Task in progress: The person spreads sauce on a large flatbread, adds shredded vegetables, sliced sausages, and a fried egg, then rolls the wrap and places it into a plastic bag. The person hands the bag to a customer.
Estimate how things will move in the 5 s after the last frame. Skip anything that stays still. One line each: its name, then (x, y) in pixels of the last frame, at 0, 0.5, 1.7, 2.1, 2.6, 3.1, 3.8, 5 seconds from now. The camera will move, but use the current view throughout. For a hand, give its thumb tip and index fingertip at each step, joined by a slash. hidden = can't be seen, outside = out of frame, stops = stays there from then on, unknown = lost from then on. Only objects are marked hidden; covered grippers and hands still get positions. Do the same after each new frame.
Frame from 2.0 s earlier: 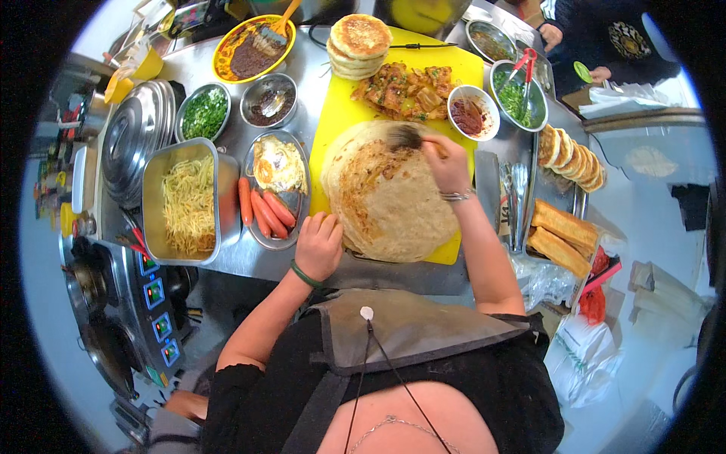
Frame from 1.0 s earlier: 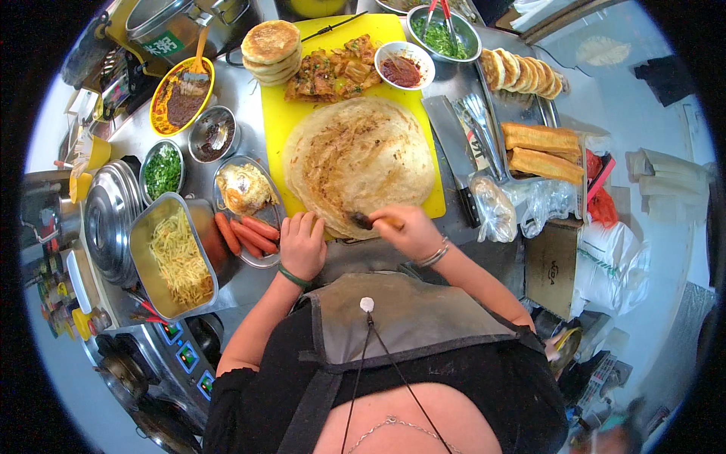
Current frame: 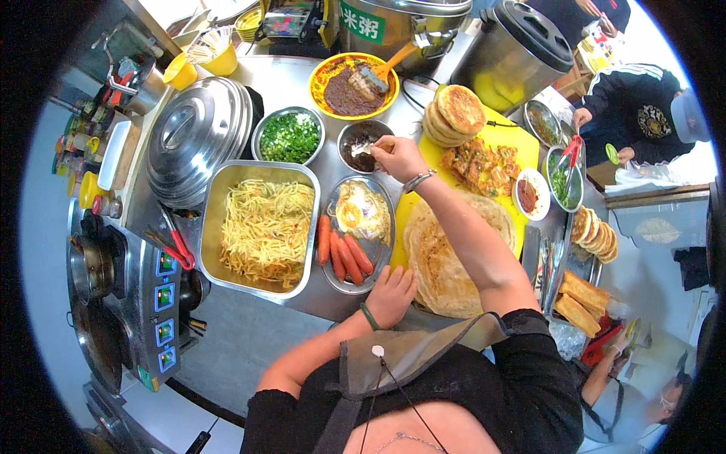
wooden-handled sauce brush: (372, 148) (428, 167) (468, 317) (498, 311) (462, 283) (483, 208) (512, 245) (378, 153)
left hand: (406, 295)/(413, 279) (401, 292)/(410, 278) (391, 290)/(408, 276) (391, 289)/(407, 275) (396, 293)/(408, 276) (398, 293)/(407, 278) (396, 294)/(407, 277) (403, 294)/(410, 280)
right hand: (372, 149)/(374, 151) (468, 170)/(452, 169) (458, 324)/(463, 325) (500, 312)/(499, 310) (471, 283)/(468, 281) (493, 210)/(492, 207) (519, 245)/(518, 243) (409, 148)/(397, 152)

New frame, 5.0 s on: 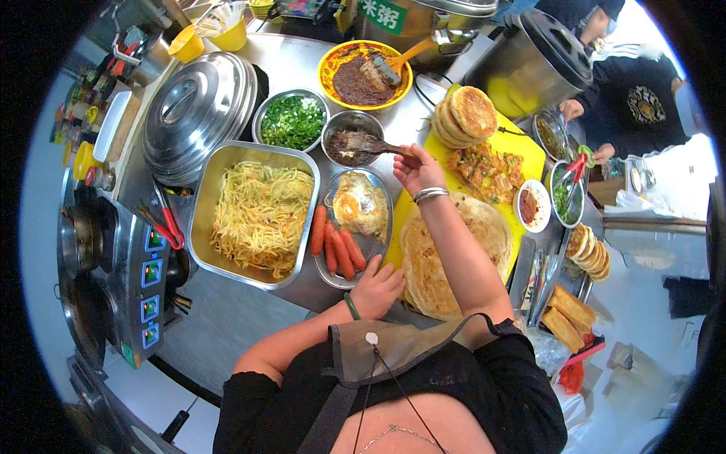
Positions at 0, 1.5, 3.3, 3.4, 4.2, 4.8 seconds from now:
wooden-handled sauce brush: (380, 146) (502, 285) (447, 269) (444, 270) (419, 286) (489, 301)
left hand: (394, 292)/(402, 278) (383, 288)/(397, 275) stops
right hand: (413, 145)/(400, 147) (503, 289)/(504, 288) (460, 279)/(456, 278) (452, 276)/(448, 276) (430, 296)/(432, 291) (482, 306)/(485, 306)

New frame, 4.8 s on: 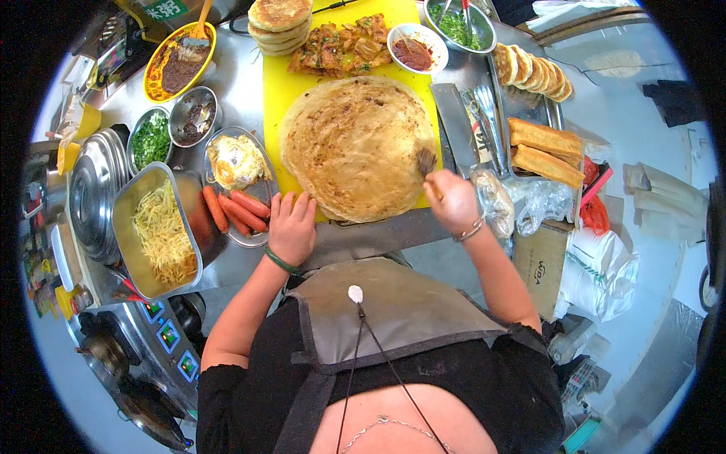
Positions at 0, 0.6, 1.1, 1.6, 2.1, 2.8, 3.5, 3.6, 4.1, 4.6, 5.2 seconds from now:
wooden-handled sauce brush: (430, 174) (413, 174) (220, 99) (202, 129) stops
steel slotted tongs: (490, 125) (490, 125) (490, 125) (490, 125) (496, 112) (168, 218) (172, 243) (169, 243) (154, 241) (165, 212) (411, 142)
clump of shredded vegetables: hidden hidden hidden hidden hidden hidden hidden hidden (147, 235) (150, 208) (359, 139)
left hand: (308, 223)/(312, 199) (312, 220)/(315, 199) (315, 218)/(317, 198) (311, 220)/(315, 199) (318, 218)/(316, 200) (188, 276)/(197, 272) (193, 274)/(210, 276) (193, 273)/(211, 275) (192, 271)/(211, 276) (255, 259)/(271, 267) (330, 233)/(330, 239)
right hand: (424, 183)/(430, 182) (418, 168)/(418, 168) (223, 99)/(227, 97) (462, 145)/(469, 137) (499, 136)/(502, 131) (197, 191)/(198, 162) (196, 222)/(206, 200) (195, 221)/(203, 202) (190, 218)/(206, 210) (232, 191)/(245, 193) (447, 153)/(455, 136)

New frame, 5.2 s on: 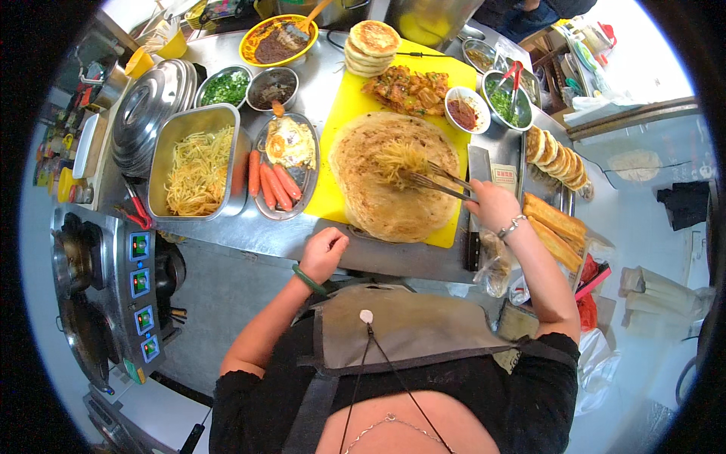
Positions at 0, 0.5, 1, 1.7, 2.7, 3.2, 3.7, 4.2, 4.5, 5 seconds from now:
steel slotted tongs: (440, 180) (418, 171) (440, 171) (218, 180) (342, 145) (437, 188) (448, 193) (401, 195) (420, 175) (404, 204)
small clump of shredded vegetables: hidden hidden hidden (207, 194) (291, 133) (405, 174) hidden hidden hidden hidden
left hand: (343, 238)/(341, 244) (353, 237)/(350, 241) (314, 241)/(312, 244) (242, 255)/(244, 259) (270, 252)/(269, 256) (336, 216)/(334, 208) (339, 191)/(331, 194) (350, 188)/(344, 191) (349, 195)/(340, 197) (350, 195)/(343, 196)
right hand: (466, 202)/(477, 191) (443, 191)/(451, 182) (464, 194)/(471, 180) (246, 171)/(250, 164) (387, 178)/(389, 153) (451, 211)/(462, 204) (457, 222)/(468, 212) (417, 220)/(425, 208) (424, 209)/(435, 198) (421, 237)/(434, 216)

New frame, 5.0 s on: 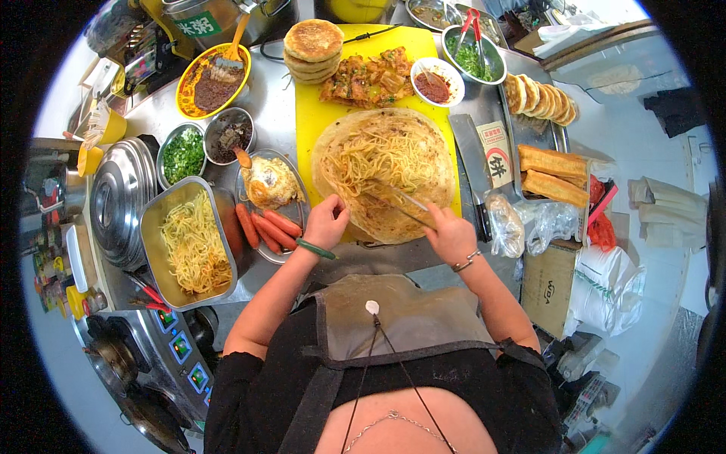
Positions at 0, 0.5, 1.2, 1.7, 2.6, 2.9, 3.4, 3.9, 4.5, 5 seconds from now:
steel slotted tongs: (402, 203) (356, 141) (203, 141) (355, 143) (375, 188) (426, 187) (409, 203) (425, 182) (386, 194) (432, 169)
large round flatbread: (385, 175) (382, 177) (385, 191) (383, 175) (384, 175) (396, 175) (387, 175) stops
left hand: (346, 209)/(339, 212) (351, 212)/(346, 213) (365, 211)/(362, 210) (351, 210)/(346, 212) (331, 175)/(331, 175) (344, 181)/(344, 182) (324, 181)/(324, 184) stops
right hand: (428, 227)/(435, 202) (385, 171)/(384, 140) (217, 143)/(224, 136) (380, 175)/(377, 155) (393, 219)/(400, 191) (436, 213)/(444, 188) (430, 228)/(432, 201) (436, 214)/(442, 188) (402, 230)/(408, 202) (439, 200)/(445, 179)

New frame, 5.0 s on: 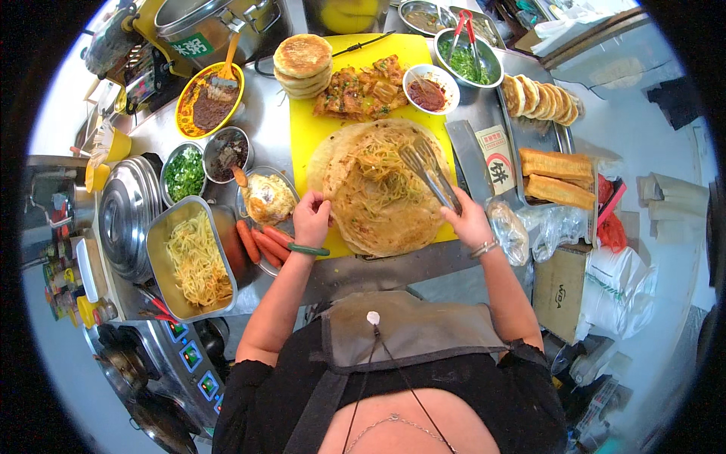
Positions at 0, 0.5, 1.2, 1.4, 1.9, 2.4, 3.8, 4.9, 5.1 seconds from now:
steel slotted tongs: (431, 178) (418, 205) (422, 195) (406, 176) (379, 179) (419, 201) (489, 169) stops
black-handled cleaver: (470, 167) (470, 167) (470, 167) (470, 167) (470, 167) (470, 167) (474, 172) (367, 254) (371, 248)
clump of shredded vegetables: (389, 167) (379, 173) (379, 168) (383, 173) (384, 175) (375, 177) stops
left hand: (327, 199)/(328, 200) (327, 196)/(329, 197) (325, 197)/(325, 198) (321, 197)/(320, 199) (320, 190)/(320, 193) (317, 192)/(317, 192) (279, 253)/(270, 250) (273, 231)/(264, 226) (290, 229)/(285, 220)
right hand: (439, 210)/(445, 188) (440, 232)/(443, 204) (432, 225)/(442, 198) (421, 212)/(429, 188) (405, 206)/(408, 182) (434, 231)/(440, 205) (477, 211)/(484, 195) (411, 281)/(414, 273) (405, 282)/(409, 273)

